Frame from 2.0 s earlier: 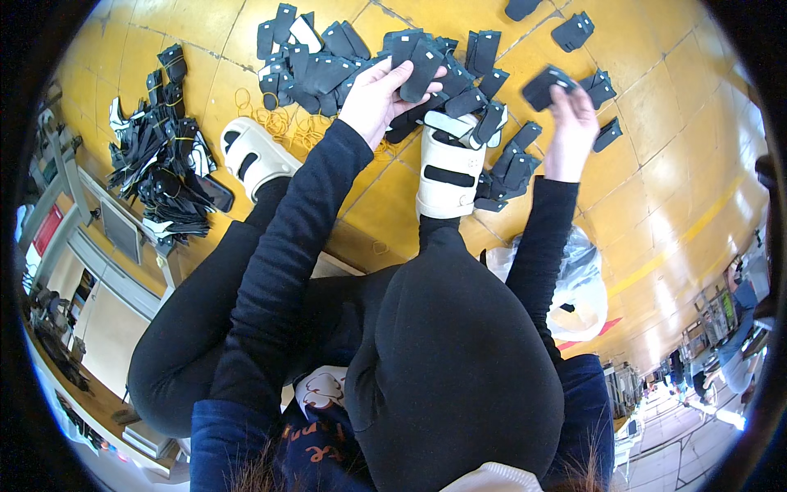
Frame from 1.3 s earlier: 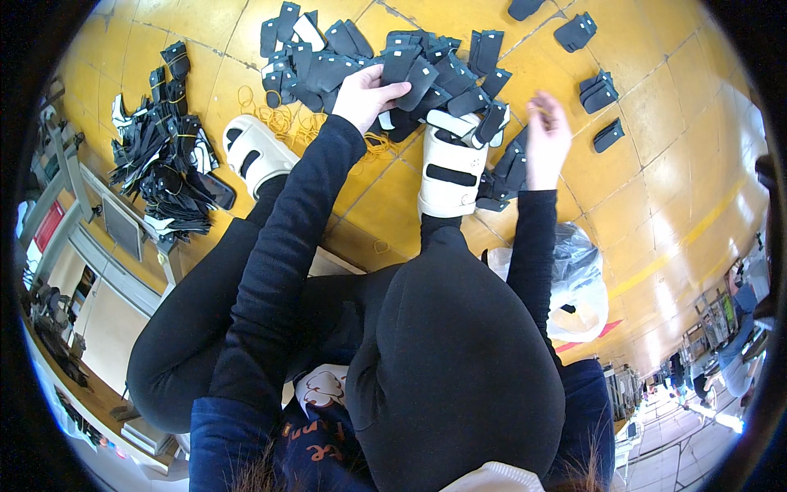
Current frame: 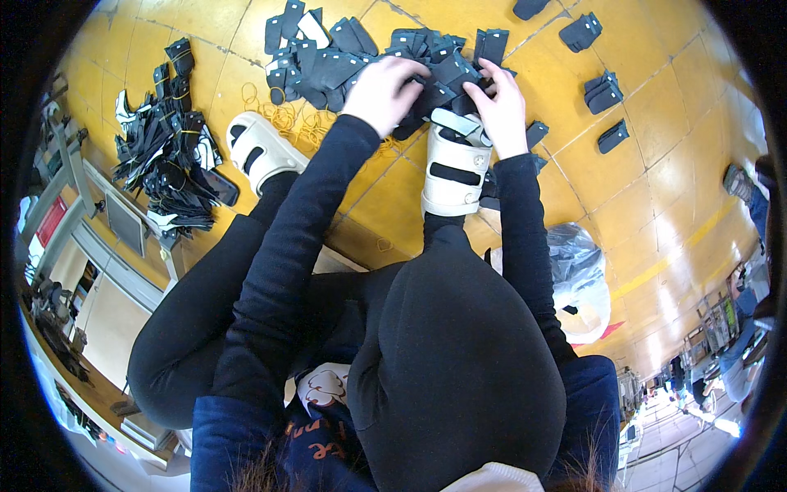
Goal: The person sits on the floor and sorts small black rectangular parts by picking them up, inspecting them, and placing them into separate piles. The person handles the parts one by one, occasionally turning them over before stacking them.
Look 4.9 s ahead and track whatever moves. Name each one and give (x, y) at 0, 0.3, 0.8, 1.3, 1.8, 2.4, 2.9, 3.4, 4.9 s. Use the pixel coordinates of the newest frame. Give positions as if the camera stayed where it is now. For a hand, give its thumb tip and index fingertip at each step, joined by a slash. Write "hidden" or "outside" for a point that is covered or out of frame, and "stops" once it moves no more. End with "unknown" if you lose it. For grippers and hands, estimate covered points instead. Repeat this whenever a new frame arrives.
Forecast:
bunch of black parts: (424, 89) (435, 82) (470, 94) (460, 85) (479, 89) (388, 11) (101, 87) (109, 137) (321, 31)
left hand: (419, 85)/(421, 70) (427, 83)/(431, 66) (442, 64)/(461, 77) (440, 75)/(470, 84) (457, 86)/(471, 87) (377, 1)/outside (110, 95)/(129, 32) (118, 151)/(117, 121) (325, 36)/(308, 13)
right hand: (467, 85)/(480, 67) (459, 91)/(475, 83) (478, 96)/(483, 76) (474, 86)/(478, 47) (482, 91)/(488, 62) (408, 17)/outside (80, 109)/(63, 91) (98, 136)/(81, 107) (360, 38)/outside

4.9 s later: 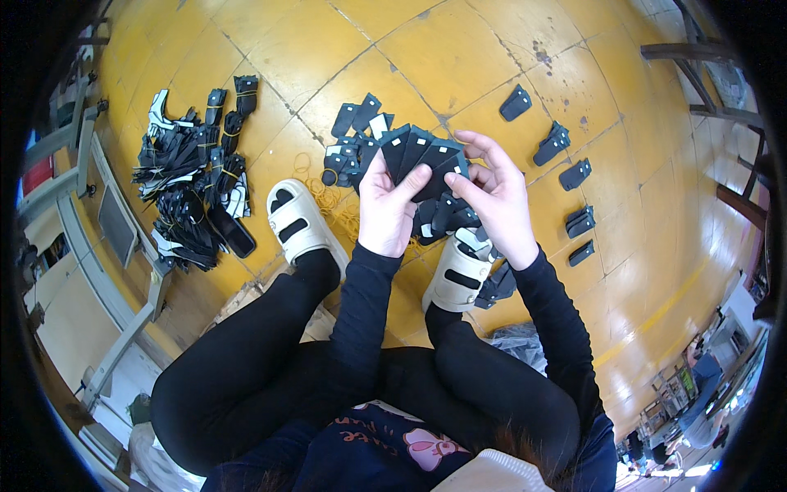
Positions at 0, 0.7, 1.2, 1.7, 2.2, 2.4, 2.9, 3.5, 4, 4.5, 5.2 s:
bunch of black parts: (422, 160) (434, 174) (436, 169) (471, 192) (471, 205) (468, 210) (470, 215) (483, 226) (506, 228) (493, 224) (497, 227)
black rectangular part: hidden hidden hidden hidden hidden hidden hidden hidden (541, 204) (586, 197) hidden
left hand: (428, 169)/(414, 137) (444, 193)/(432, 154) (441, 173)/(433, 159) (475, 193)/(469, 167) (476, 201)/(474, 188) (472, 210)/(477, 199) (477, 212)/(484, 203) (479, 214)/(480, 222) (506, 234)/(506, 223) (497, 239)/(500, 228) (498, 239)/(499, 197)
right hand: (451, 179)/(457, 139) (468, 181)/(478, 182) (518, 182)/(525, 179) (494, 187)/(503, 177) (501, 211)/(509, 211) (500, 219)/(509, 219) (501, 224)/(512, 225) (497, 216)/(511, 215) (528, 217)/(541, 218) (593, 199)/(602, 192) (571, 205)/(571, 192)

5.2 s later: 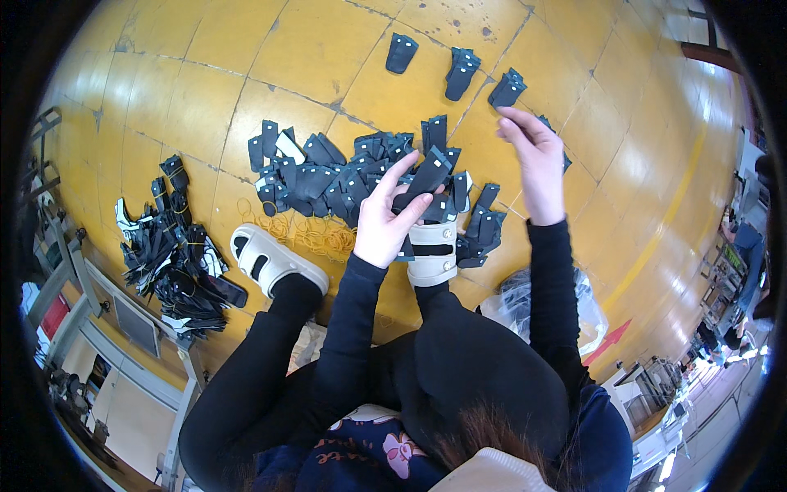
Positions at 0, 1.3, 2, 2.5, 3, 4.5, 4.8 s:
bunch of black parts: (422, 187) (386, 215) (382, 212) (368, 192) (390, 198) (389, 184) (391, 189)
left hand: (428, 200)/(413, 156) (356, 194)/(370, 192) (382, 215)/(376, 210) (373, 185)/(361, 175) (396, 195)/(401, 173) (416, 199)/(395, 150) (388, 174)/(393, 147)
right hand: (495, 127)/(491, 113) (456, 164)/(461, 142) (416, 195)/(421, 180) (440, 188)/(440, 177) (422, 181)/(415, 144) (423, 174)/(422, 156) (425, 177)/(426, 168)

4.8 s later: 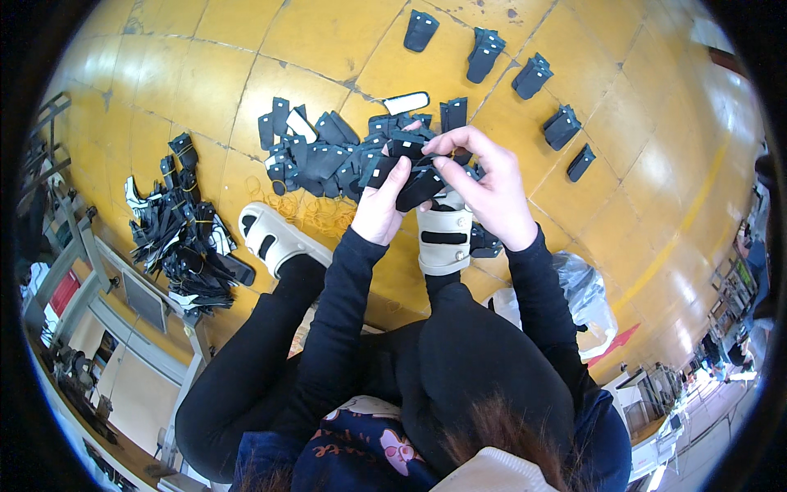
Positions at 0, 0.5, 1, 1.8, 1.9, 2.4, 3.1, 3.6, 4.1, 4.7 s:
bunch of black parts: (406, 172) (412, 176) (409, 170) (396, 170) (398, 173) (408, 167) (461, 146) (446, 180) (372, 149) (414, 184)
black rectangular part: (440, 157) (489, 103) (454, 115) stops
black rectangular part: hidden hidden hidden hidden hidden (442, 145) (585, 165) stops
left hand: (403, 156)/(409, 127) (422, 169)/(430, 139) (404, 162)/(418, 153) (396, 158)/(411, 161) (378, 150)/(404, 160) (400, 146)/(416, 148) (449, 115)/(478, 138) (444, 163)/(463, 168) (372, 140)/(387, 129) (421, 186)/(431, 172)
right hand: (442, 162)/(443, 152) (504, 102)/(516, 74) (432, 151)/(426, 133) (423, 156)/(424, 139) (418, 157)/(420, 142) (463, 149)/(467, 138) (594, 166)/(600, 160) (533, 203)/(534, 188) (496, 194)/(500, 184) (479, 197)/(481, 181)

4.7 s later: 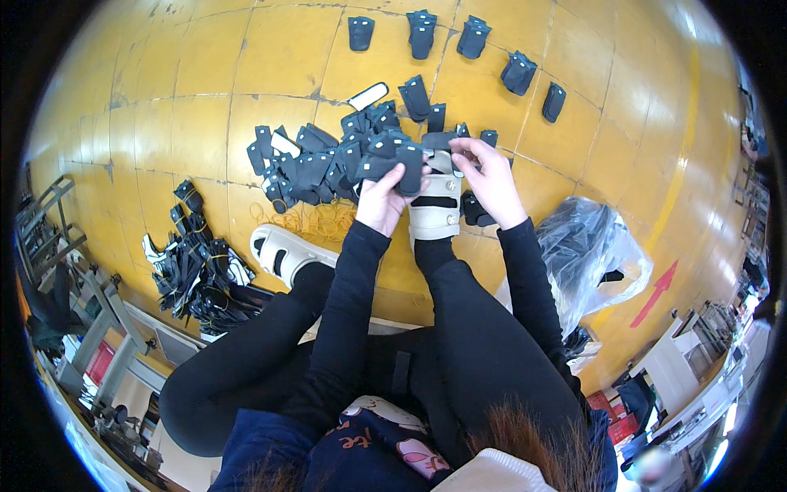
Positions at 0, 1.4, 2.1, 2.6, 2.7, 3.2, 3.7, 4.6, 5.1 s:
bunch of black parts: (393, 165) (395, 156) (383, 146) (371, 153) (373, 156) (380, 147) (375, 139) (369, 123) (392, 131)
black rectangular part: (437, 118) (436, 120) (438, 123) (466, 50) (472, 36) stops
black rectangular part: hidden hidden hidden hidden hidden (420, 140) (410, 144) (525, 128) (537, 137)
left hand: (399, 163)/(408, 151) (401, 159)/(413, 149) (386, 149)/(403, 141) (369, 153)/(388, 141) (374, 152)/(387, 142) (384, 143)/(398, 137) (384, 139)/(390, 129) (376, 127)/(388, 121) (371, 124)/(401, 117)
right hand: (458, 158)/(456, 144) (444, 130)/(446, 108) (442, 124)/(446, 116) (436, 21)/(438, 8) (434, 36)/(435, 21) (419, 146)/(417, 130) (415, 144)/(421, 133) (531, 134)/(542, 117) (545, 142)/(555, 131)

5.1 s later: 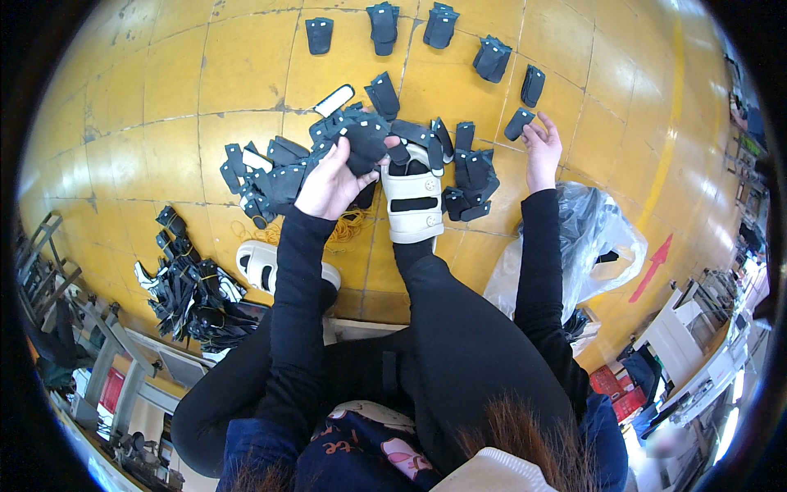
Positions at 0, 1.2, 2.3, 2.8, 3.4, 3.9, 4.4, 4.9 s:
bunch of black parts: (359, 140) (266, 50) (277, 55) stops
black rectangular part: (519, 123) (435, 145) (413, 161) (416, 141) (395, 152) (390, 156) (378, 164) (390, 184)
small bunch of black parts: hidden hidden (397, 171) (380, 150) (371, 150) (368, 154) (369, 168) (372, 146)
left hand: (337, 133)/(370, 121) (265, 48)/(261, 44) (401, 169)/(408, 151) (369, 152)/(378, 141) (372, 153)/(374, 136) (372, 161)/(367, 134) (362, 162)/(365, 139) (366, 147)/(364, 125)
right hand: (528, 127)/(538, 114) (435, 131)/(430, 117) (416, 154)/(417, 145) (425, 141)/(426, 132) (394, 158)/(395, 139) (385, 165)/(382, 129) (384, 168)/(372, 144) (389, 161)/(386, 150)

